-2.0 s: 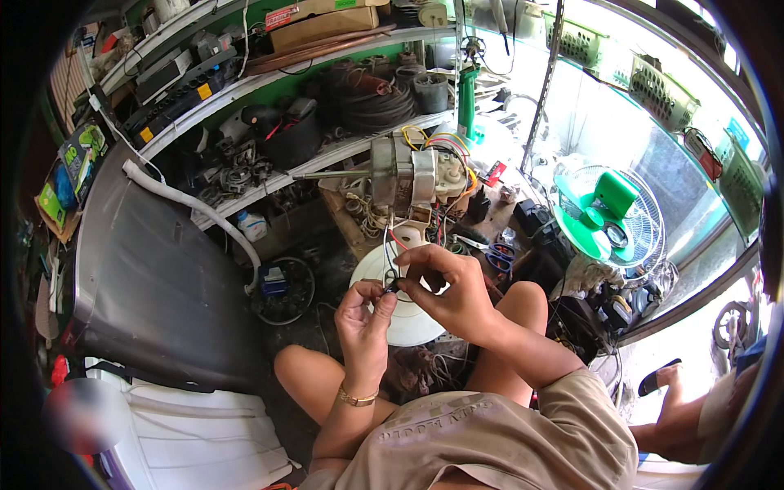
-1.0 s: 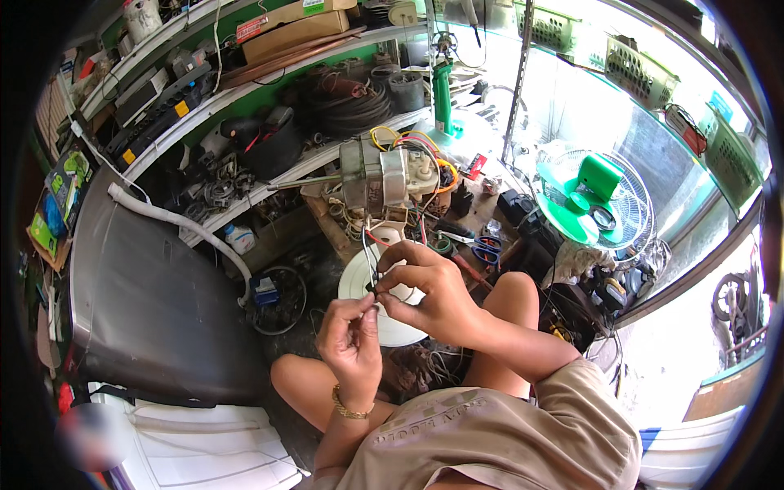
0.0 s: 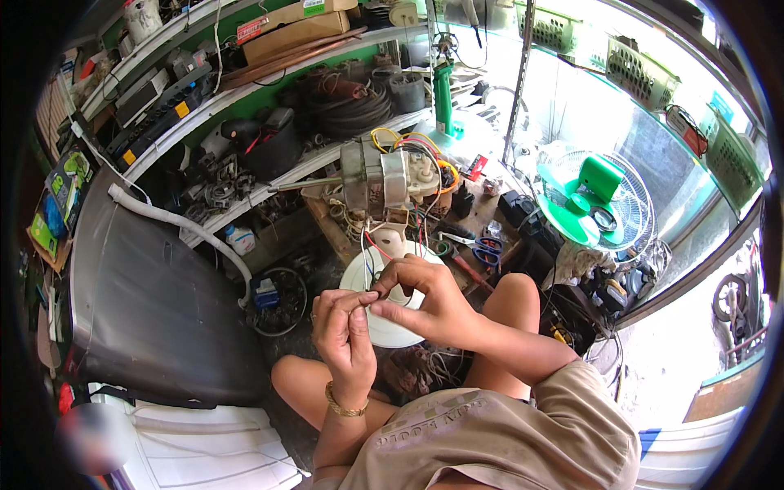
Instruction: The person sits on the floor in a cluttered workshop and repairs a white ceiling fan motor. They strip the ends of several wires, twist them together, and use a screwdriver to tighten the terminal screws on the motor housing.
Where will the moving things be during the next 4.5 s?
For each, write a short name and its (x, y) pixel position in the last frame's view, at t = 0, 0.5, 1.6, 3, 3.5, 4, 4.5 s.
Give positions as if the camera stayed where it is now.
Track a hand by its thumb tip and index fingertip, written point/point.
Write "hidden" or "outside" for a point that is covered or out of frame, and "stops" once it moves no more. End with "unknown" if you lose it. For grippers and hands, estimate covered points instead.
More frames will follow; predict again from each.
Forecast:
bundle of colored fan motor wires: (371, 272) (372, 268) (351, 264) (357, 274) (361, 272) (361, 271) (370, 269)
left hand: (368, 306)/(367, 297) (374, 295)/(372, 295) (368, 314)/(354, 290) (350, 286)/(355, 285) (363, 292)/(358, 294) (360, 289)/(363, 282) (384, 298)/(366, 267)
right hand: (381, 303)/(377, 291) (381, 296)/(390, 290) (371, 295)/(372, 285) (483, 210)/(474, 199) (458, 215)/(451, 208) (419, 204)/(409, 201) (470, 247)/(461, 235)

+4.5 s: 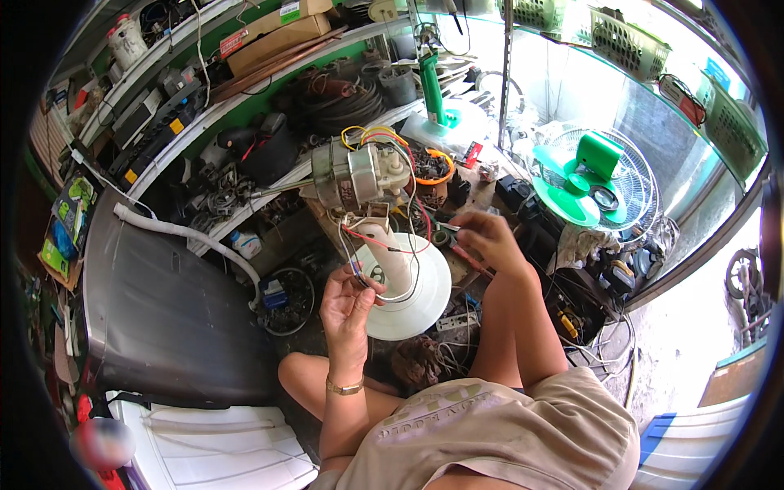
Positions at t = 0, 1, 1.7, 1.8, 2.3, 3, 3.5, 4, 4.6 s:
bundle of colored fan motor wires: (356, 263) (376, 274) (368, 253) (375, 249) (390, 254) (379, 253) stops
left hand: (370, 291)/(353, 262) (446, 305)/(443, 291) (367, 285)/(371, 279) (377, 266)/(380, 265) (395, 268)/(398, 270) (383, 268)/(388, 273) (382, 264)/(392, 266) stops
right hand: (460, 235)/(451, 225) (465, 302)/(456, 291) (389, 262)/(389, 252) (398, 260)/(400, 252) (411, 272)/(414, 264) (410, 273)/(392, 264) (412, 266)/(405, 257) (401, 261)/(410, 274) (398, 265)/(405, 263)

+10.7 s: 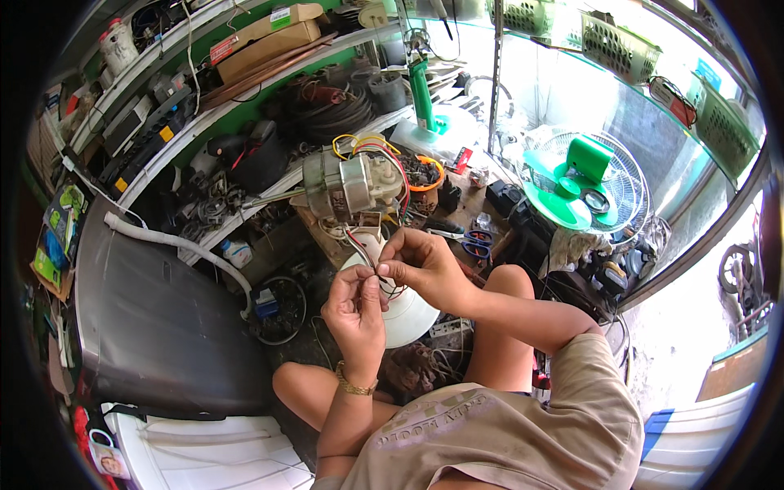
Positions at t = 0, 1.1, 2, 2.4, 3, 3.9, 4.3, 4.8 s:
roll of black electrical tape: hidden hidden (438, 239) (438, 239) (434, 240) (445, 267) (449, 267) (452, 264)
left hand: (373, 276)/(371, 272) (368, 278)/(368, 274) (372, 295)/(370, 290) (354, 301)/(354, 296) (365, 321)/(351, 303) (451, 291)/(444, 293) (453, 292)/(451, 288) (440, 280)/(438, 274)
right hand: (379, 266)/(379, 263) (380, 289)/(374, 288) (385, 306)/(385, 303) (447, 217)/(445, 212) (443, 252)/(435, 241) (459, 279)/(457, 267) (463, 279)/(466, 268) (458, 297)/(455, 279)

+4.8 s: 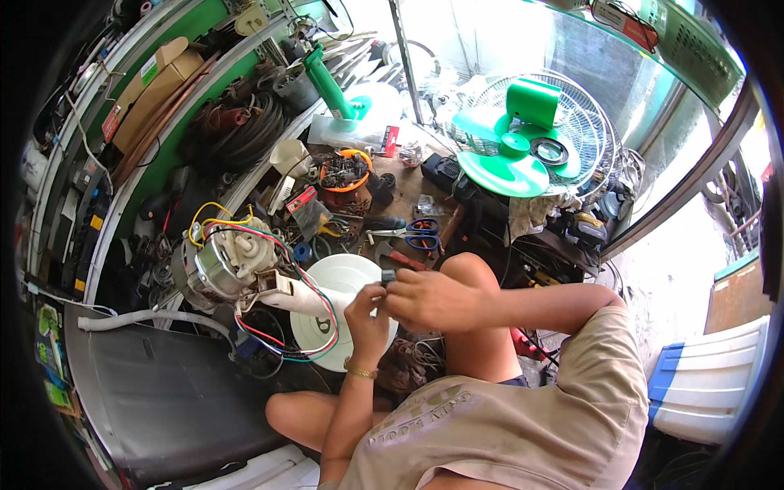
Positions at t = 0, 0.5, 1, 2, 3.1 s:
roll of black electrical tape: (388, 279) (380, 248) (378, 246) (381, 242) hidden
strip of black electrical tape: hidden (370, 285) (369, 250) (366, 229) (318, 336)
left hand: (386, 294)/(381, 288) (373, 284)/(369, 280) (369, 253)/(366, 244) (372, 237)/(359, 222) (335, 329)/(308, 331)
right hand: (404, 314)/(395, 297) (423, 244)/(408, 229) (451, 242)/(431, 218) (399, 219)/(384, 206) (323, 352)/(320, 343)

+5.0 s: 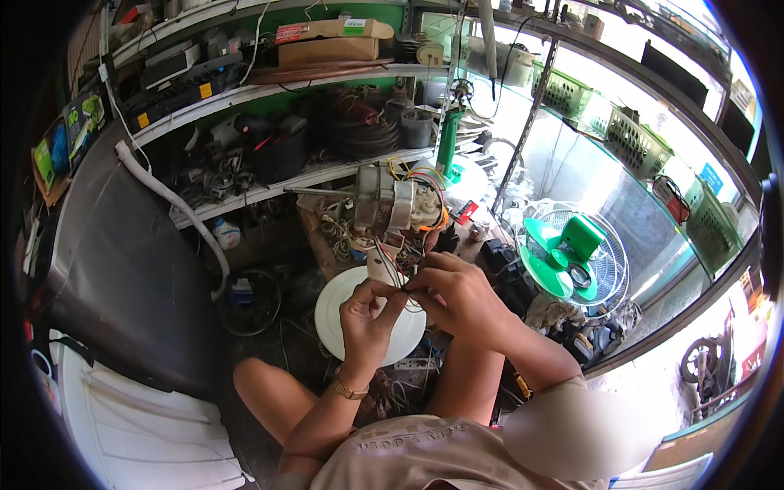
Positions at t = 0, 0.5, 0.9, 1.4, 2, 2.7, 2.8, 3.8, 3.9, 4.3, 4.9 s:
bundle of colored fan motor wires: (396, 274) (392, 278) (385, 270) (394, 269) (385, 274) (387, 282) stops
strip of black electrical tape: (405, 292) (397, 299) (392, 287) (399, 303) (393, 296) (393, 301) (392, 300) (387, 302) (387, 306) (393, 307) (383, 316)
left hand: (406, 299)/(401, 297) (398, 302)/(393, 303) (400, 328)/(392, 307) (389, 316)/(375, 316) (395, 305)/(389, 303) (388, 307)/(383, 307) (391, 306)/(382, 306) (387, 335)/(383, 311) (398, 347)/(390, 315) (393, 317)/(388, 311) (386, 320)/(379, 315)
right hand: (420, 299)/(415, 285) (413, 299)/(407, 294) (402, 304)/(398, 291) (412, 300)/(410, 285) (402, 300)/(405, 286) (403, 308)/(398, 296) (403, 307)/(398, 295) (398, 312)/(390, 298) (398, 313)/(391, 299) (401, 309)/(396, 302) (391, 311)/(394, 298)

